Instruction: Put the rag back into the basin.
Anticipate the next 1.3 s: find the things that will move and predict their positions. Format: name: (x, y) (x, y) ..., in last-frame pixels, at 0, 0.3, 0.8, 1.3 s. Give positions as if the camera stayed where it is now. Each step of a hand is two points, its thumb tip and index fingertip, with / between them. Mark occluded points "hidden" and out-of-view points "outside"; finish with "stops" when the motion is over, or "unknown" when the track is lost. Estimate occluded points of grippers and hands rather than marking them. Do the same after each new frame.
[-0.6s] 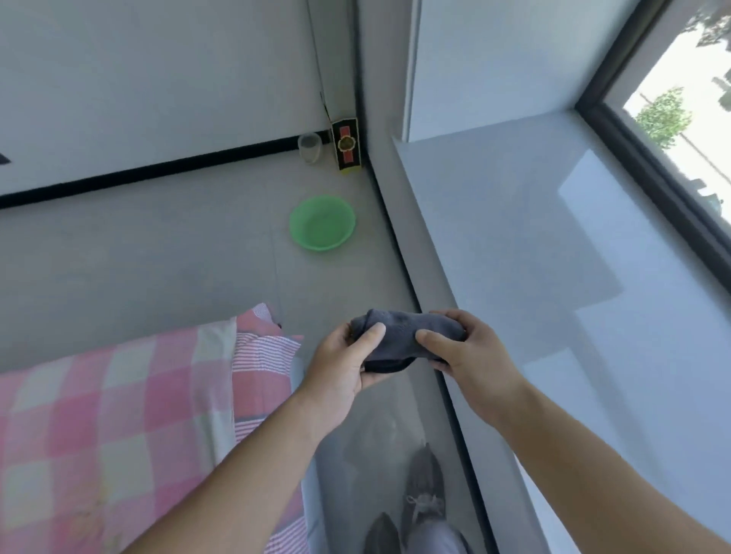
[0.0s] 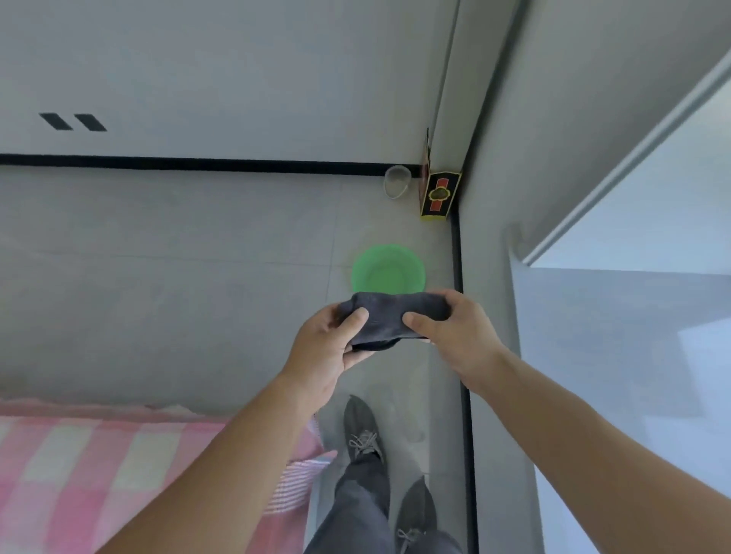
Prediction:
dark gray rag: (391, 318) (395, 224) (423, 160) (388, 211)
left hand: (365, 312)/(368, 307) (376, 212)/(379, 214) (413, 143)/(414, 149) (390, 199)/(391, 198)
right hand: (405, 316)/(416, 301) (409, 225)/(418, 219) (431, 164)/(440, 168) (391, 216)/(394, 224)

